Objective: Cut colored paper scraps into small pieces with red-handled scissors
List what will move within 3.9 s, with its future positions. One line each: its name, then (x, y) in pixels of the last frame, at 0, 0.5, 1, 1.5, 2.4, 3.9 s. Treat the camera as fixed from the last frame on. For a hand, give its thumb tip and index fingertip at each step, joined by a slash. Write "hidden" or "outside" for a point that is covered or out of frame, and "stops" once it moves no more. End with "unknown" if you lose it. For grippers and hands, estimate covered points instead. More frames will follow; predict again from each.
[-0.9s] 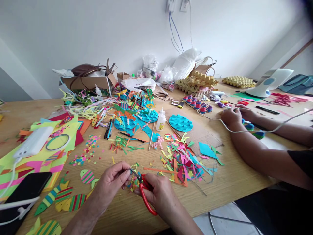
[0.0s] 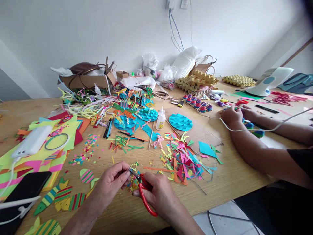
red-handled scissors: (144, 190) (145, 190) (145, 190) (148, 181) (143, 171) (161, 182)
right hand: (134, 187)/(148, 192) (134, 188)/(148, 194) (135, 188)/(148, 194) (139, 186)/(144, 185) (138, 174)/(140, 176) (163, 179)/(161, 181)

